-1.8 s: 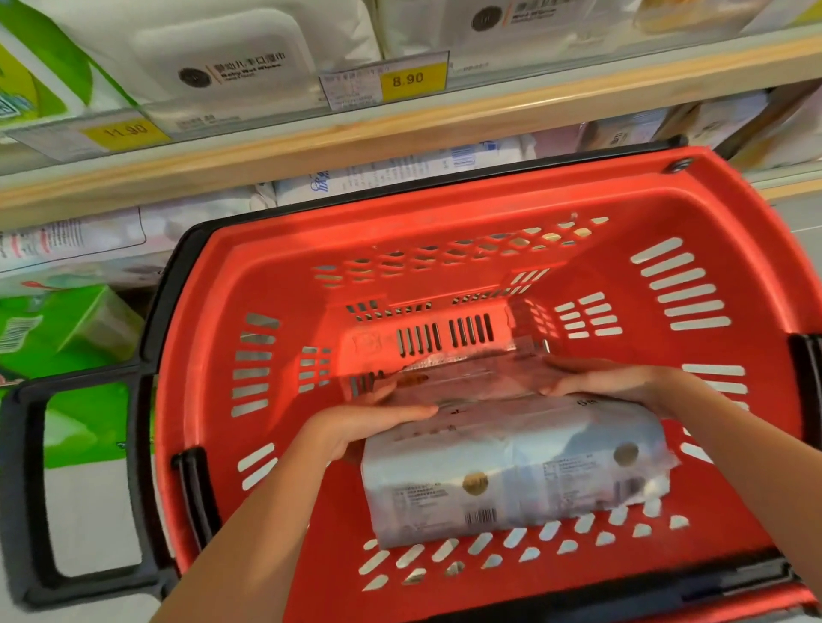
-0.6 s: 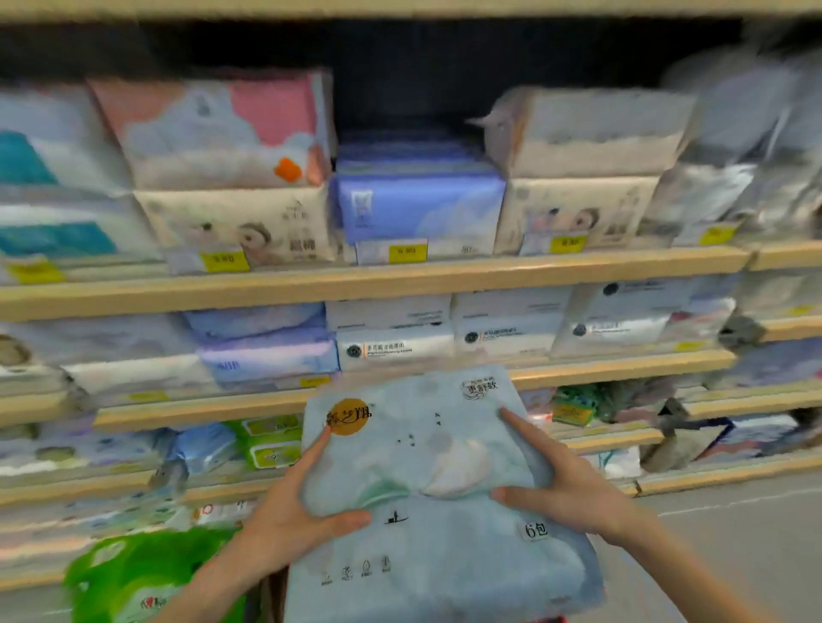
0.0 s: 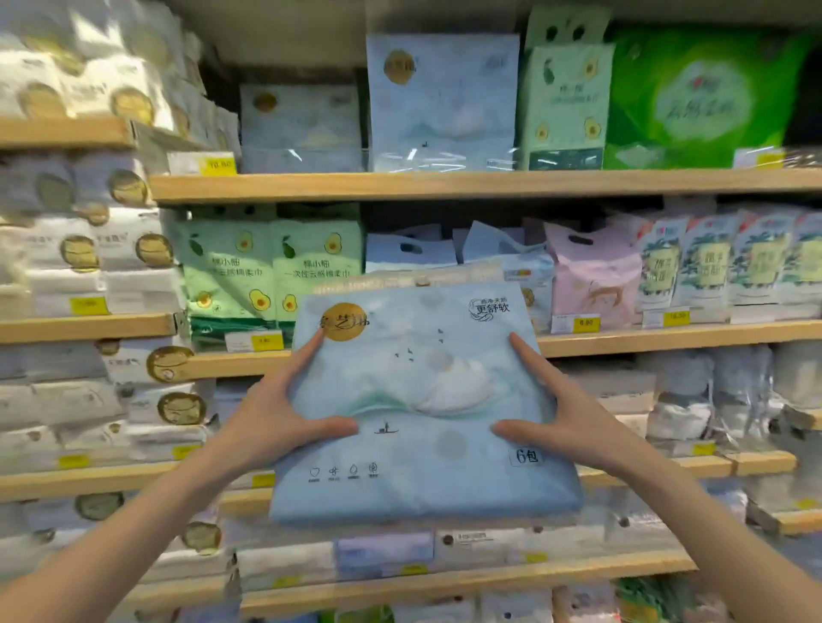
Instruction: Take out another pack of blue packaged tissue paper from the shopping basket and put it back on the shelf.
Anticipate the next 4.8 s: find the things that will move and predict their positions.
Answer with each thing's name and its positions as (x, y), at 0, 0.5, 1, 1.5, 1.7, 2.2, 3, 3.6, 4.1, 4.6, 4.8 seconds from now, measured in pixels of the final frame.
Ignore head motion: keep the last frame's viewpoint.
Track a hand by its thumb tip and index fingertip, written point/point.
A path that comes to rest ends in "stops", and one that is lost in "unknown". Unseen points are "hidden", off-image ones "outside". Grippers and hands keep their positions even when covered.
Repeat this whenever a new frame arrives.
light blue tissue pack: (421, 401) (250, 147) outside outside outside (270, 90) (289, 112) (291, 119) (286, 117) stops
left hand: (357, 432)/(328, 321) (149, 195)/(82, 19) (177, 35)/outside (206, 35)/outside (224, 56)/outside (242, 127)/(176, 30) (258, 136)/(227, 105) (255, 135)/(236, 95) (253, 139)/(218, 70) (242, 129)/(219, 84) (226, 139)/(205, 93)
right hand: (491, 427)/(507, 327) (344, 218)/(379, 73) (337, 66)/outside (321, 53)/outside (325, 68)/outside (323, 133)/(332, 34) (328, 140)/(341, 61) (331, 142)/(341, 77) (324, 144)/(340, 79) (321, 144)/(341, 91) (321, 149)/(340, 92)

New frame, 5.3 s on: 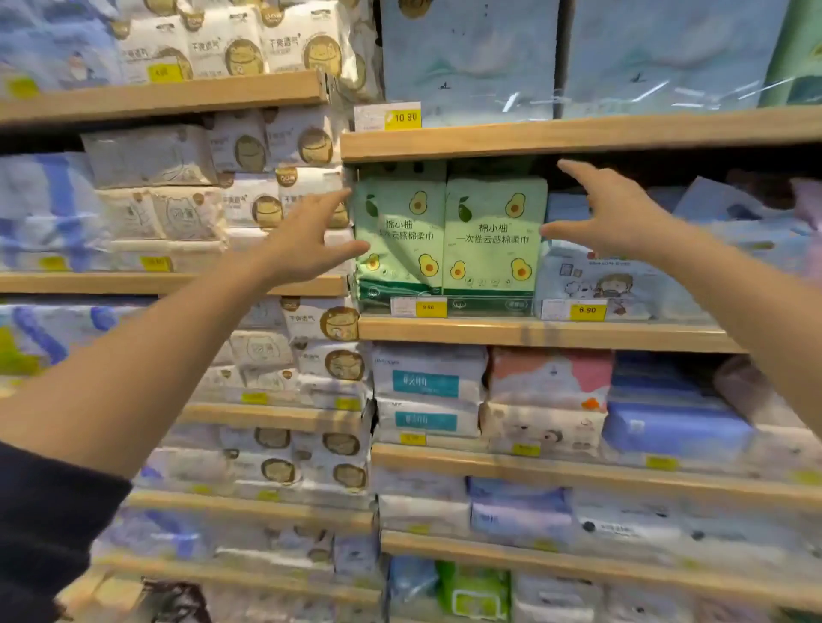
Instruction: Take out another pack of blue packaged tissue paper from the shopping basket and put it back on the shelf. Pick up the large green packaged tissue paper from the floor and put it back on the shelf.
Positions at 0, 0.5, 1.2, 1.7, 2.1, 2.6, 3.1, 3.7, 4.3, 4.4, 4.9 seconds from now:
left hand: (370, 244)/(352, 189) (294, 441)/(288, 374) outside outside outside outside outside outside outside outside outside
right hand: (536, 229)/(557, 159) (481, 461)/(502, 382) outside outside outside outside outside outside outside outside outside

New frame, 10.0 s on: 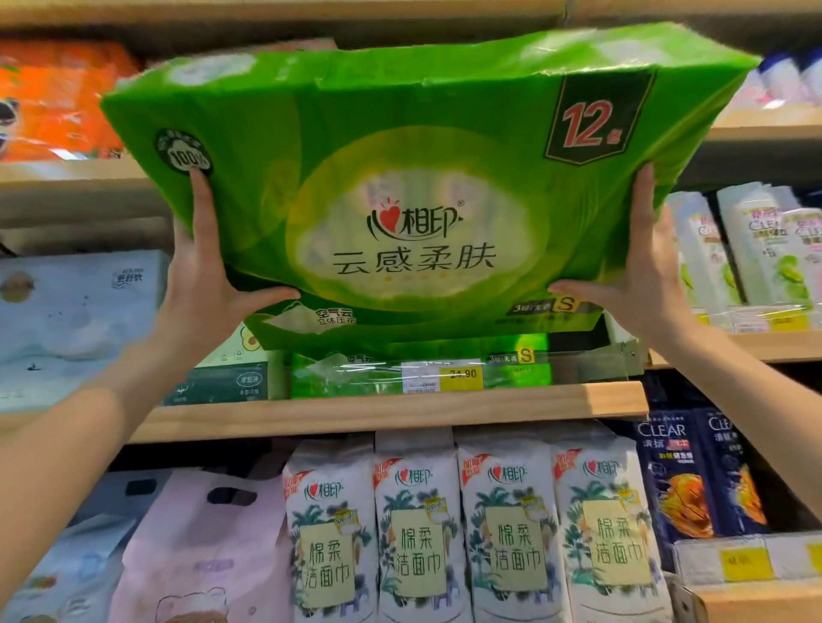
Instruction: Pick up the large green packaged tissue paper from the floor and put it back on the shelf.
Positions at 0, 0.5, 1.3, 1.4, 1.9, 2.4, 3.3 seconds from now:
large green tissue pack: (417, 212) (422, 276) (419, 274) (419, 275) (421, 274) (425, 284) (427, 289)
left hand: (300, 286)/(192, 164) (318, 338)/(253, 217) (333, 274)/(261, 203) (352, 263)/(290, 182) (367, 246)/(324, 172) (369, 253)/(344, 192) (359, 286)/(339, 240)
right hand: (548, 272)/(652, 148) (531, 336)/(590, 228) (507, 270)/(531, 187) (497, 265)/(522, 184) (475, 256)/(512, 184) (474, 264)/(493, 201) (480, 293)/(497, 241)

